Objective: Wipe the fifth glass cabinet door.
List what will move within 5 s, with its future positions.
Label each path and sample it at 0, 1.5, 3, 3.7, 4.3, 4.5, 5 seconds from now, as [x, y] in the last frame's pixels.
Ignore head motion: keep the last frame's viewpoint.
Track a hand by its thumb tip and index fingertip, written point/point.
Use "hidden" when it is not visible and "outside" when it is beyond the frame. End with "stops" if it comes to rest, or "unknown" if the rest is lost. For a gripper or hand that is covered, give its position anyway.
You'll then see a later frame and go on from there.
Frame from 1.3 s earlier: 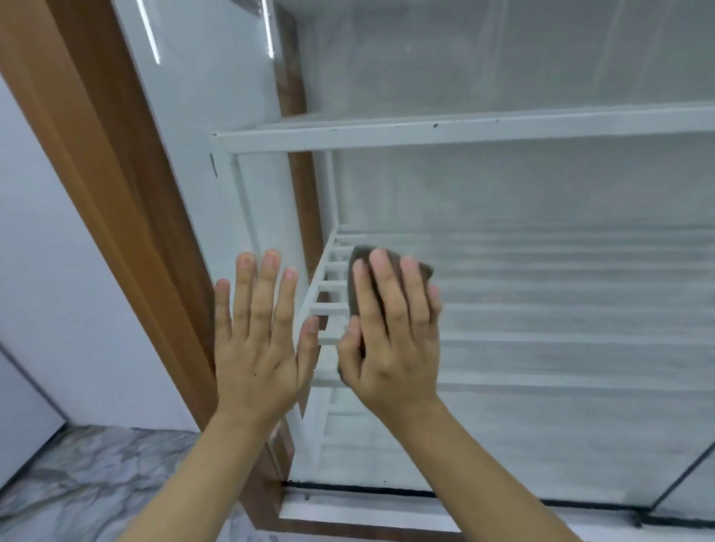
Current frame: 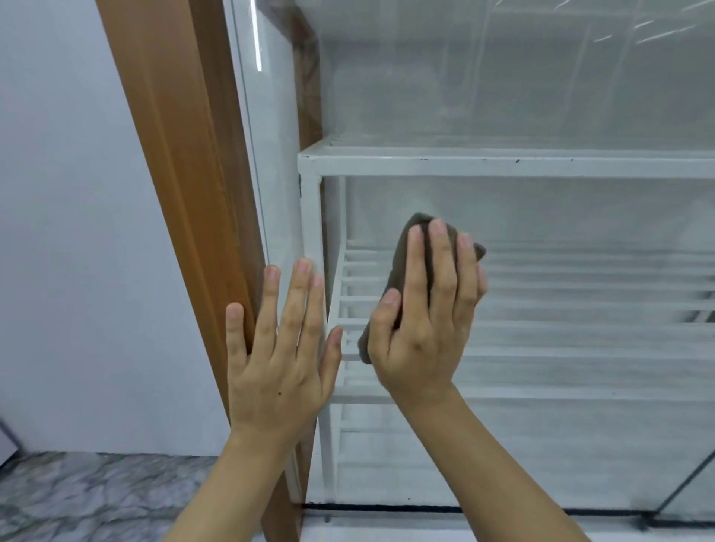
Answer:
dark gray folded cloth: [417, 285] [358, 344] [323, 408] [328, 470] [351, 411] [358, 483] [347, 474]
left hand: [331, 324]/[306, 274] [283, 322]/[251, 270] [268, 395]/[252, 352] [284, 452]/[260, 417] [281, 458]/[262, 418] [285, 461]/[263, 419] [287, 463]/[263, 419]
right hand: [402, 281]/[426, 226] [345, 357]/[337, 310] [308, 403]/[307, 371] [316, 470]/[312, 441] [333, 417]/[347, 377] [350, 478]/[342, 454] [334, 469]/[338, 443]

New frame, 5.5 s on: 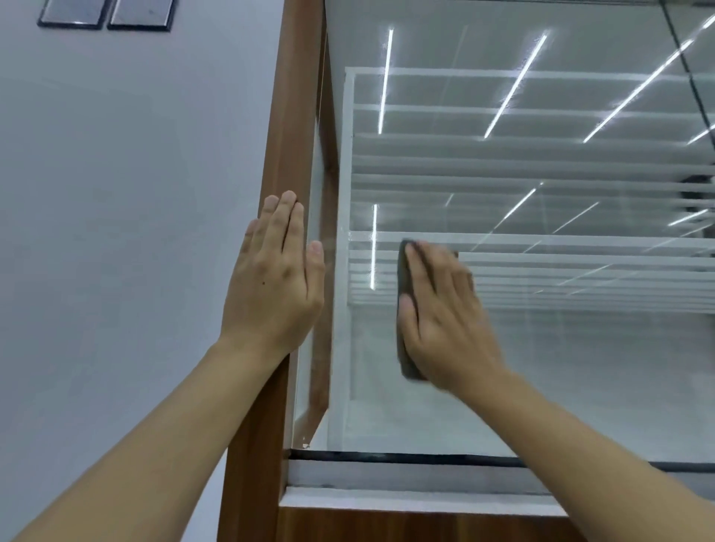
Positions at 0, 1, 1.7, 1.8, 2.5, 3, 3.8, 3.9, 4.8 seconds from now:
dark gray folded cloth: [425, 307] [451, 296] [473, 317] [447, 292] [535, 352] [585, 308] [587, 339] [569, 299] [603, 308]
left hand: [312, 243]/[296, 200] [378, 305]/[363, 255] [382, 306]/[364, 255] [382, 306]/[364, 257] [376, 307]/[363, 258] [477, 326]/[455, 278] [468, 324]/[450, 277] [469, 325]/[450, 276] [522, 316]/[492, 278]
right hand: [409, 295]/[422, 249] [436, 291]/[445, 244] [463, 307]/[462, 258] [434, 281]/[441, 235] [517, 343]/[514, 290] [575, 293]/[583, 251] [573, 331]/[570, 278] [561, 285]/[571, 242] [589, 295]/[599, 251]

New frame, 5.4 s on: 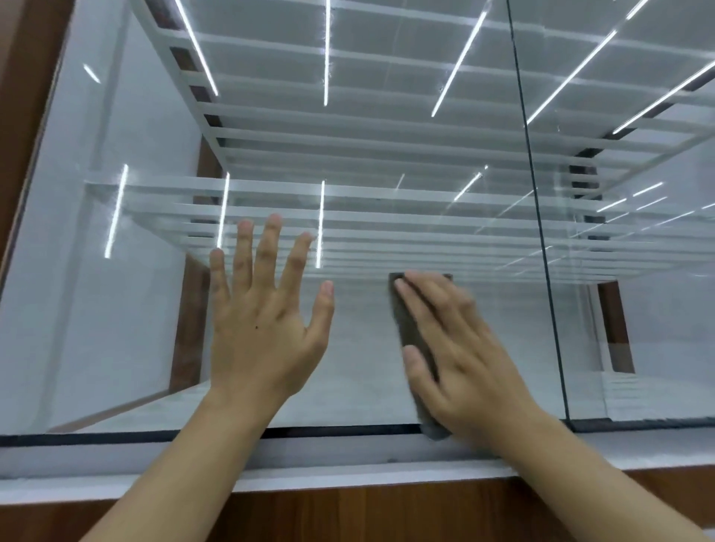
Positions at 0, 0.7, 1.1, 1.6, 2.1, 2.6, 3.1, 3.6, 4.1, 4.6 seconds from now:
dark gray folded cloth: [427, 346] [393, 274] [416, 268] [452, 318] [479, 342] [450, 393] [384, 416] [176, 426] [60, 435] [21, 441]
left hand: [321, 285]/[301, 230] [322, 286]/[301, 228] [322, 288]/[300, 231] [366, 306]/[344, 243] [368, 306]/[344, 245] [369, 303]/[345, 242] [238, 309]/[227, 259] [56, 336]/[66, 276] outside/[3, 271] outside
right hand: [407, 346]/[408, 282] [376, 262]/[395, 213] [400, 257]/[419, 207] [437, 310]/[442, 252] [465, 342]/[455, 280] [460, 418]/[412, 390] [387, 438]/[346, 417] [162, 452]/[120, 435] [26, 464]/[0, 446] outside

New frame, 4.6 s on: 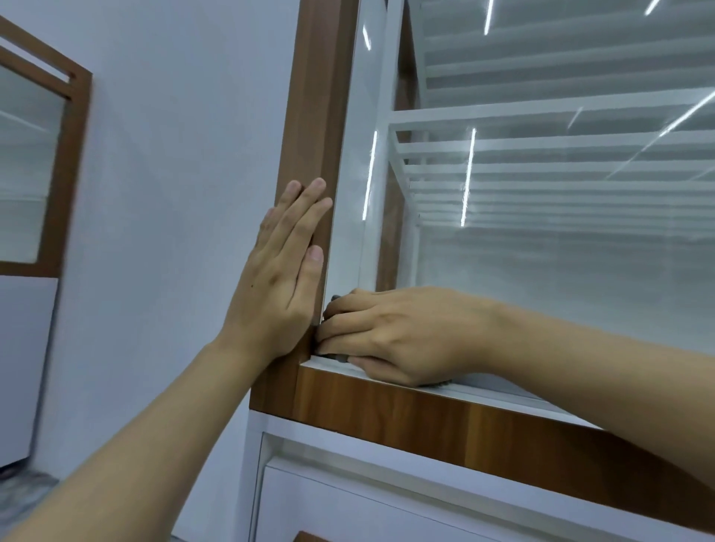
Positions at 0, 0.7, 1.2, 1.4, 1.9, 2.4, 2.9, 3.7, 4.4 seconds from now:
dark gray folded cloth: [364, 338] [410, 341] outside outside outside outside outside outside outside
left hand: [312, 247]/[325, 198] [339, 258]/[331, 223] [595, 83]/[561, 177] outside outside outside outside outside outside
right hand: [347, 352]/[322, 342] [392, 342]/[359, 334] [685, 179]/[608, 189] outside outside outside outside outside outside

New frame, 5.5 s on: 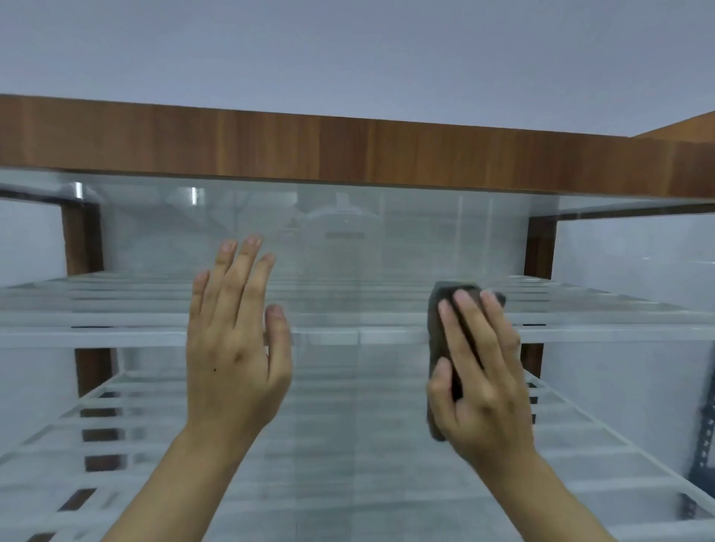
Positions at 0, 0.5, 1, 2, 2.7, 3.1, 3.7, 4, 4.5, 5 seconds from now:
dark gray folded cloth: [458, 352] [520, 294] [516, 266] [476, 357] [568, 269] [600, 283] [554, 305] [609, 279] [612, 272] [611, 297]
left hand: [270, 302]/[260, 249] [401, 304]/[387, 248] [400, 303]/[388, 248] [396, 306]/[385, 247] [435, 299]/[411, 251] [465, 313]/[453, 258] [466, 312]/[452, 259] [465, 313]/[450, 259] [467, 312]/[453, 258] [524, 308]/[511, 258]
right hand: [446, 347]/[450, 299] [512, 288]/[525, 240] [512, 261]/[529, 216] [468, 367]/[467, 314] [552, 269]/[567, 221] [596, 277]/[608, 231] [545, 307]/[553, 260] [604, 279]/[627, 236] [603, 274]/[629, 230] [604, 299]/[618, 251]

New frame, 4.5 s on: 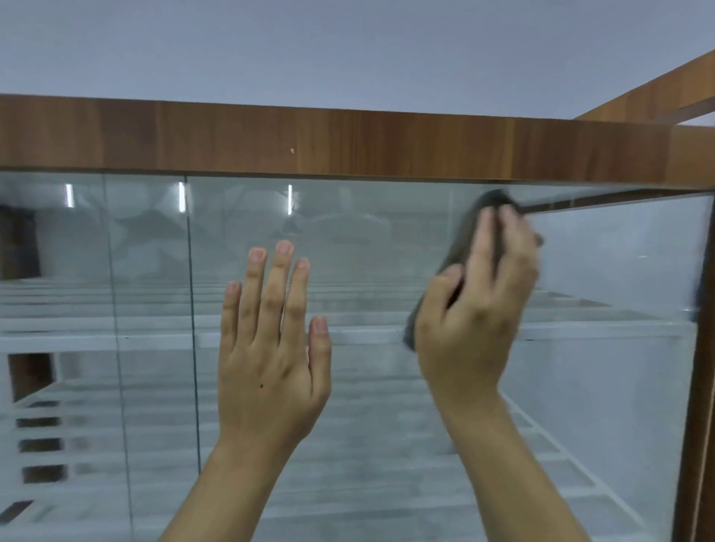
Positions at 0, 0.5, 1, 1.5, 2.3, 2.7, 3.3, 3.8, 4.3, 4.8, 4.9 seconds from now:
dark gray folded cloth: [473, 266] [471, 293] [496, 329] [530, 359] [539, 355] [536, 332] [630, 325] [639, 267] [613, 267] [587, 322] [634, 343]
left hand: [311, 312]/[293, 254] [366, 307]/[350, 252] [396, 306]/[385, 249] [397, 306]/[384, 251] [399, 306]/[382, 251] [454, 302]/[452, 241] [472, 305]/[458, 246] stops
right hand: [461, 268]/[489, 220] [463, 296]/[480, 243] [484, 333]/[489, 279] [515, 352]/[522, 299] [528, 359]/[521, 304] [527, 341]/[526, 283] [619, 319]/[629, 271] [633, 265]/[649, 218] [602, 265]/[619, 215] [576, 336]/[571, 280] [620, 347]/[617, 291]

